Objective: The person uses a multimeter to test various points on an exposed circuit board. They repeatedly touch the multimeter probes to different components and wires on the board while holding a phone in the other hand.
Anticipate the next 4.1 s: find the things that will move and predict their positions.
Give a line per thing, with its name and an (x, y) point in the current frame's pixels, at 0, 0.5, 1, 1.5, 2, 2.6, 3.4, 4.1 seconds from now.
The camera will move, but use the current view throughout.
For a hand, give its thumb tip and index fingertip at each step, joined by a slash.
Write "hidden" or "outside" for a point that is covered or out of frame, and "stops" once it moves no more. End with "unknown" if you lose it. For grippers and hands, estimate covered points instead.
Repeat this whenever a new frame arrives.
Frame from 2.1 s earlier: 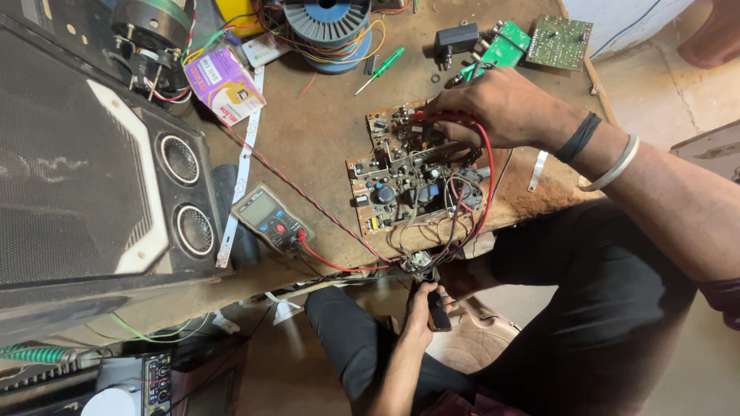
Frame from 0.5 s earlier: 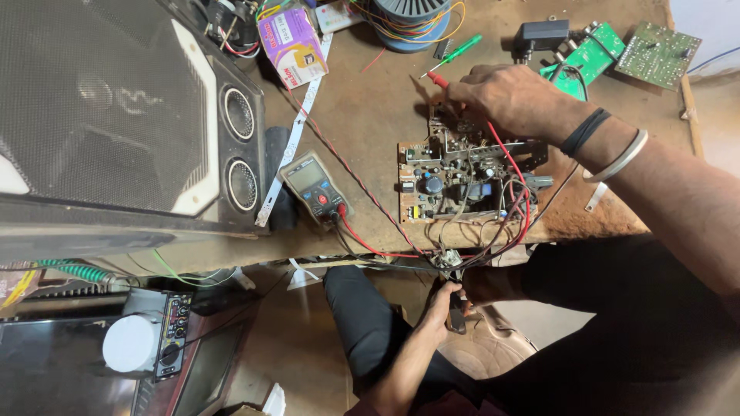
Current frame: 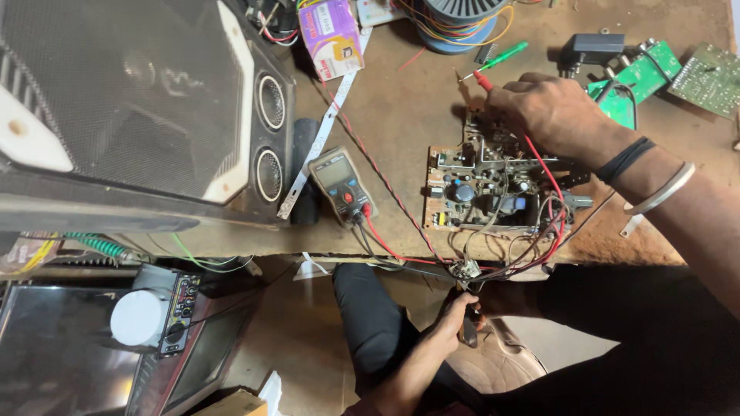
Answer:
red multimeter probe: (494, 92) (495, 94) (497, 91) (494, 92) (497, 91) (497, 93) (509, 89) (524, 85)
right hand: (500, 118)/(491, 102) (504, 118)/(487, 101) (507, 121)/(486, 102) (504, 117)/(483, 100) (507, 117)/(489, 100) (509, 116)/(492, 102) (514, 116)/(501, 100) (515, 111)/(504, 93)

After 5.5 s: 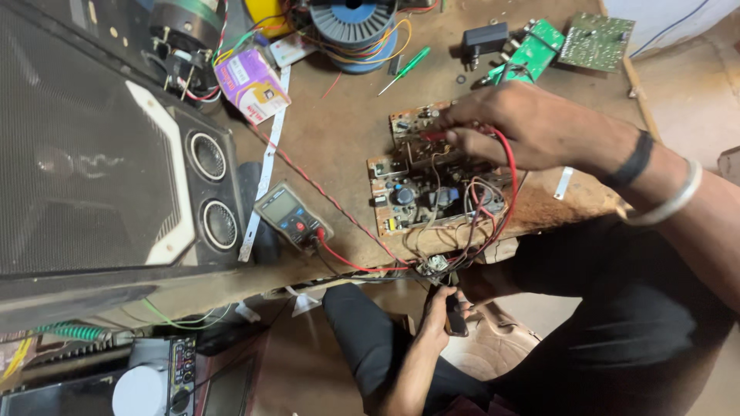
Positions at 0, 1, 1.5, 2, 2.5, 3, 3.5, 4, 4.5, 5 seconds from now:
red multimeter probe: (451, 133) (467, 128) (461, 132) (463, 130) (463, 129) (462, 129) (464, 127) (463, 128) (461, 130) (475, 123)
right hand: (454, 140)/(434, 127) (474, 144)/(465, 119) (464, 144)/(457, 128) (469, 141)/(461, 124) (466, 137)/(466, 126) (469, 136)/(463, 124) (471, 134)/(470, 122) (467, 135)/(465, 125) (463, 140)/(464, 126) (465, 143)/(455, 124)

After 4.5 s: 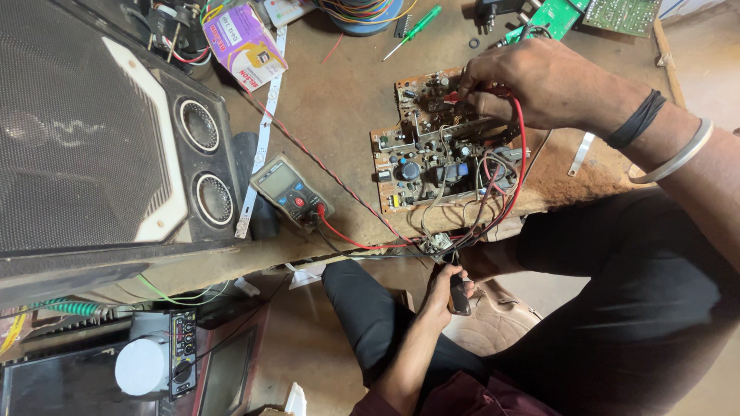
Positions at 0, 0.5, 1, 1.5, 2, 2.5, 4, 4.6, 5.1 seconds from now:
red multimeter probe: (472, 95) (487, 86) (512, 76) (512, 81) (516, 82) (514, 82) (482, 107) stops
right hand: (473, 106)/(475, 90) (475, 109)/(465, 88) (501, 99)/(500, 83) (502, 110)/(501, 98) (503, 100)/(492, 96) (497, 111)/(485, 95) (479, 123)/(461, 103) stops

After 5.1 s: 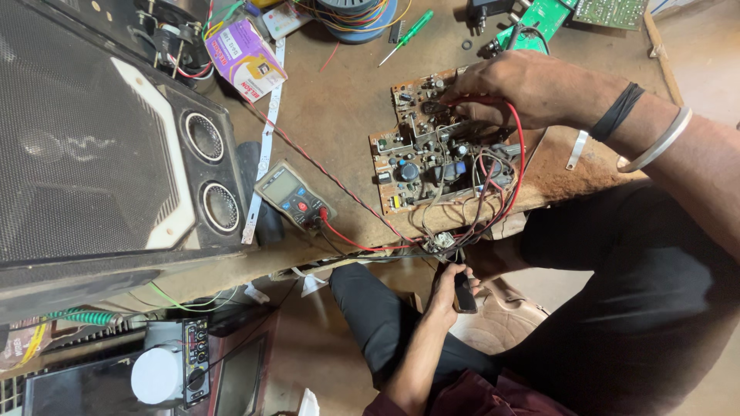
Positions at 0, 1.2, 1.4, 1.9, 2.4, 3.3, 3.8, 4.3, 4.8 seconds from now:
red multimeter probe: (467, 99) (468, 107) (467, 109) (455, 116) (458, 113) (456, 118) (465, 115) (475, 96) (481, 94)
right hand: (462, 115)/(447, 96) (466, 125)/(450, 104) (459, 128)/(446, 110) (446, 133)/(430, 116) (447, 126)/(429, 113) (445, 132)/(428, 118) (448, 122)/(434, 111) (461, 113)/(451, 102) (462, 113)/(452, 104)

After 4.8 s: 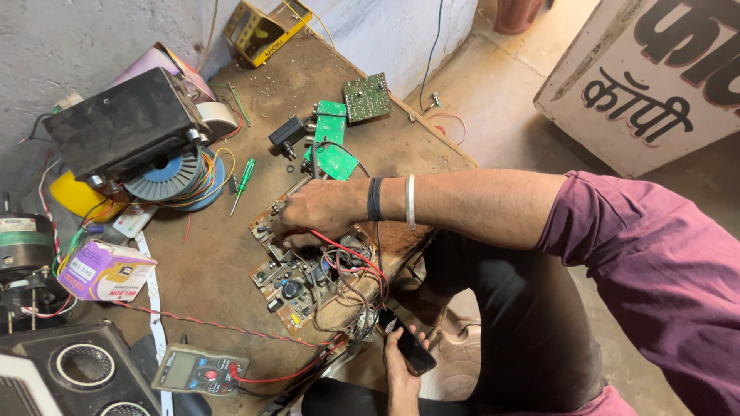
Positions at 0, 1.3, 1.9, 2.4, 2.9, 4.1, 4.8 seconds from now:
red multimeter probe: (298, 226) (287, 242) (288, 248) (290, 247) (290, 252) (294, 252) (293, 244)
black phone: (410, 347) (415, 365) (415, 364) (416, 365) (418, 365) (417, 364) (415, 356)
left hand: (398, 330)/(404, 326) (400, 344)/(408, 344) (400, 344)/(409, 343) (401, 344)/(411, 343) (403, 343)/(413, 343) (402, 344)/(412, 343) (400, 337)/(407, 334)
right hand: (289, 249)/(283, 242) (288, 249)/(269, 250) (288, 255)/(272, 252) (289, 255)/(270, 253) (291, 267)/(272, 259) (292, 267)/(276, 259) (287, 261)/(273, 257)

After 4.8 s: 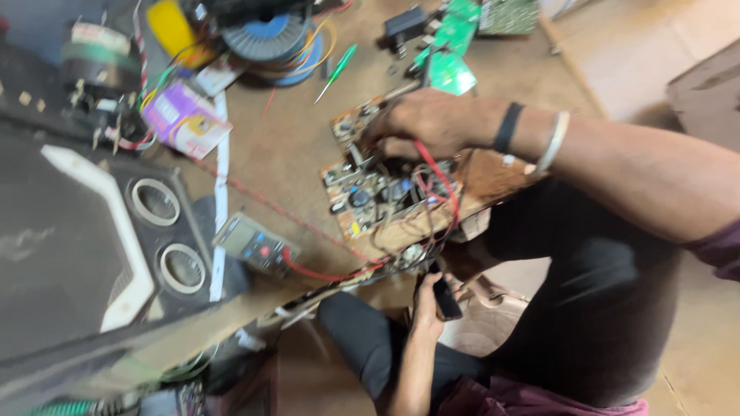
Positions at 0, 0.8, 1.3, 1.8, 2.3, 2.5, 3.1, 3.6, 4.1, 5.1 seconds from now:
right hand: (384, 154)/(368, 145) (395, 148)/(376, 141) (398, 147)/(379, 140) (397, 146)/(381, 139) (397, 145)/(380, 140) (398, 144)/(378, 137) (386, 161)/(367, 147) (388, 146)/(369, 138) (396, 137)/(381, 130) (391, 134)/(380, 111)

